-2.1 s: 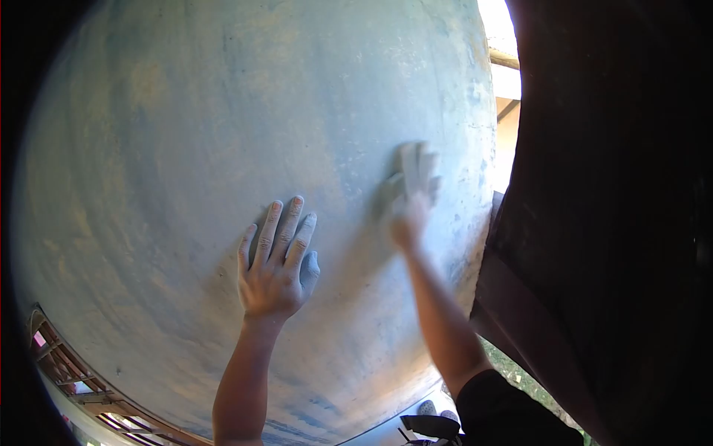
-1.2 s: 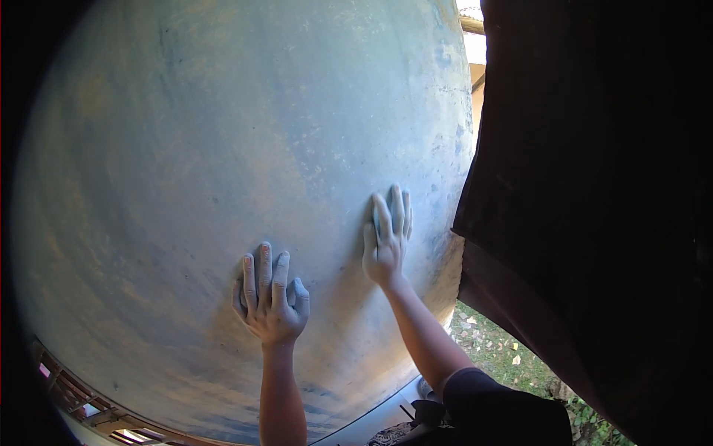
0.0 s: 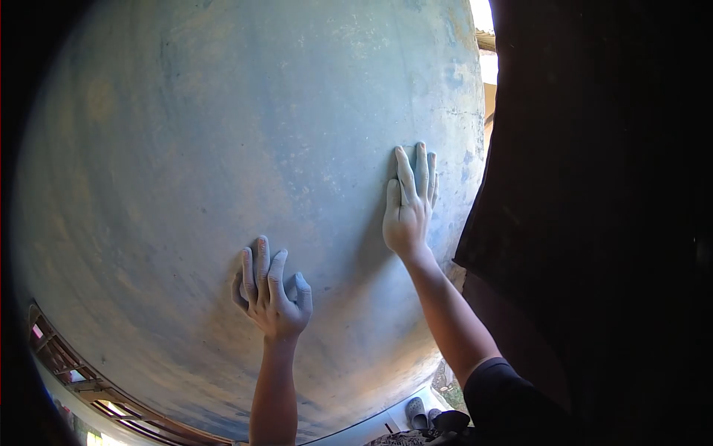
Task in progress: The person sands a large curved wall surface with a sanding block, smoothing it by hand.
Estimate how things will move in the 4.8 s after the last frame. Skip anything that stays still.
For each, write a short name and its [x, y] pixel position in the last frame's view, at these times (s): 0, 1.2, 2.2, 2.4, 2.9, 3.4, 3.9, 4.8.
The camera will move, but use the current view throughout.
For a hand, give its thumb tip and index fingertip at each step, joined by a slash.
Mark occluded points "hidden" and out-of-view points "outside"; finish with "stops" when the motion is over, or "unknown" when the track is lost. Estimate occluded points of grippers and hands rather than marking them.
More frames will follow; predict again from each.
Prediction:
small folded sandpaper pad: [410, 163] [356, 163] [420, 138] [309, 220] [322, 192] [384, 231] [392, 268] [422, 279]
left hand: [291, 275]/[278, 252] [230, 245]/[223, 203] [239, 251]/[237, 214] [243, 255]/[241, 219] [247, 265]/[242, 229] [271, 313]/[255, 283] [278, 320]/[267, 295] [331, 305]/[334, 280]
right hand: [391, 181]/[397, 150] [332, 178]/[342, 140] [409, 146]/[422, 122] [296, 258]/[278, 226] [308, 209]/[302, 175] [372, 244]/[387, 218] [376, 279]/[389, 259] [413, 283]/[421, 264]

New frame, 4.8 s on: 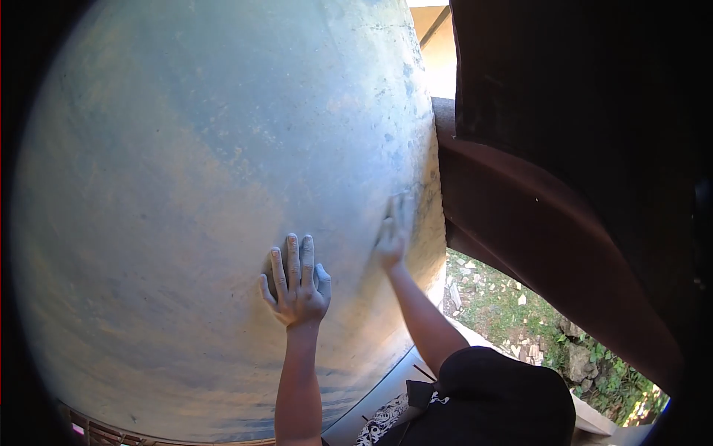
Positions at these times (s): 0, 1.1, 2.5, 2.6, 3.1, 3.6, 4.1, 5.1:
small folded sandpaper pad: [398, 209] [402, 236] [427, 230] [403, 224] [421, 222] [432, 231] [424, 237] [414, 234]
left hand: [311, 266]/[304, 238] [335, 250]/[349, 225] [342, 255]/[355, 234] [343, 252]/[356, 230] [358, 244]/[368, 221] unknown
right hand: [390, 216]/[392, 194] [388, 244]/[398, 223] [419, 230]/[430, 217] [391, 232]/[401, 212] [410, 229]/[421, 212] [425, 232]/[434, 220] [419, 241]/[423, 226] [408, 248]/[416, 232]

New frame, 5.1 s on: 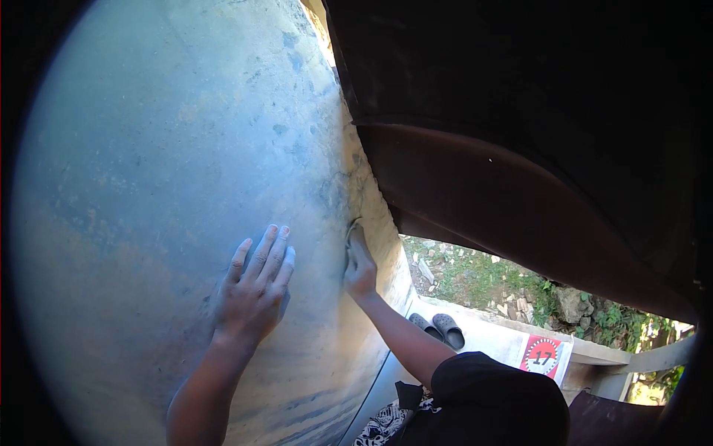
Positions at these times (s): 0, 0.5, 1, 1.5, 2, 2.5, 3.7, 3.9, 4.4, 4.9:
small folded sandpaper pad: [353, 232] [342, 230] [346, 237] [352, 235] [356, 235] [343, 245] [368, 228] [364, 229] [346, 226] [355, 236]
left hand: [280, 279]/[285, 254] [282, 283]/[287, 258] [285, 285]/[290, 260] [287, 285]/[291, 262] [290, 285]/[293, 264] [296, 286]/[297, 265] [296, 292]/[298, 272] stops
right hand: [350, 250]/[354, 230] [343, 246]/[347, 227] [345, 242]/[351, 239] [345, 235]/[346, 236] [358, 223]/[354, 220] [343, 230]/[339, 243] [358, 221]/[367, 223] [355, 225]/[362, 223] [340, 235]/[349, 214] [345, 245]/[353, 225]

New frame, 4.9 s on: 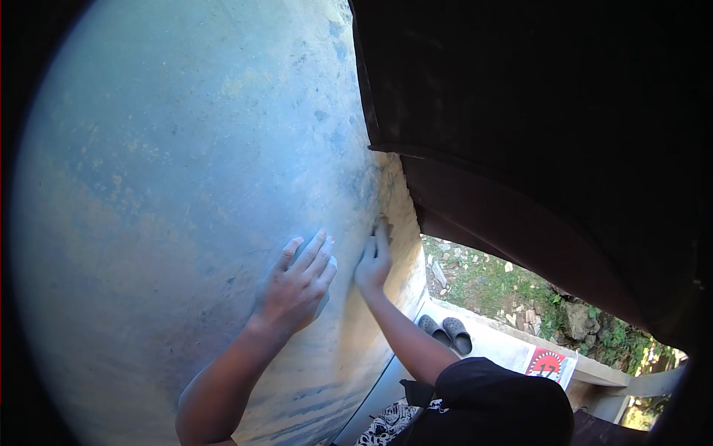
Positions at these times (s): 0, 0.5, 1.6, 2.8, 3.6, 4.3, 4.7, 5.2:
small folded sandpaper pad: [381, 231] [381, 238] [383, 256] [349, 266] [387, 255] [355, 266] [360, 234] [383, 252]
left hand: [323, 282]/[327, 264] [322, 291]/[325, 273] [287, 318]/[294, 296] [293, 323]/[296, 302] [295, 322]/[305, 293] [301, 328]/[307, 304] [260, 310]/[263, 275] [248, 332]/[251, 303]
right hand: [370, 239]/[381, 220] [378, 251]/[380, 240] [373, 265]/[381, 247] [349, 273]/[354, 253] [377, 263]/[382, 249] [358, 275]/[362, 257] [345, 238]/[356, 212] [365, 253]/[375, 233]

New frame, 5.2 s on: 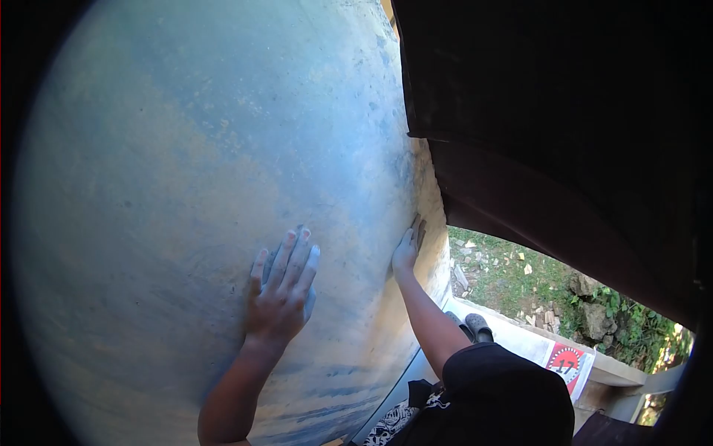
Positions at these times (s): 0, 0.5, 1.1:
small folded sandpaper pad: [417, 231] [397, 268] [391, 269]
left hand: [304, 283]/[311, 253] [296, 320]/[302, 295] [302, 323]/[306, 303]
right hand: [401, 231]/[409, 214] [388, 264]/[396, 248] [391, 265]/[399, 250]

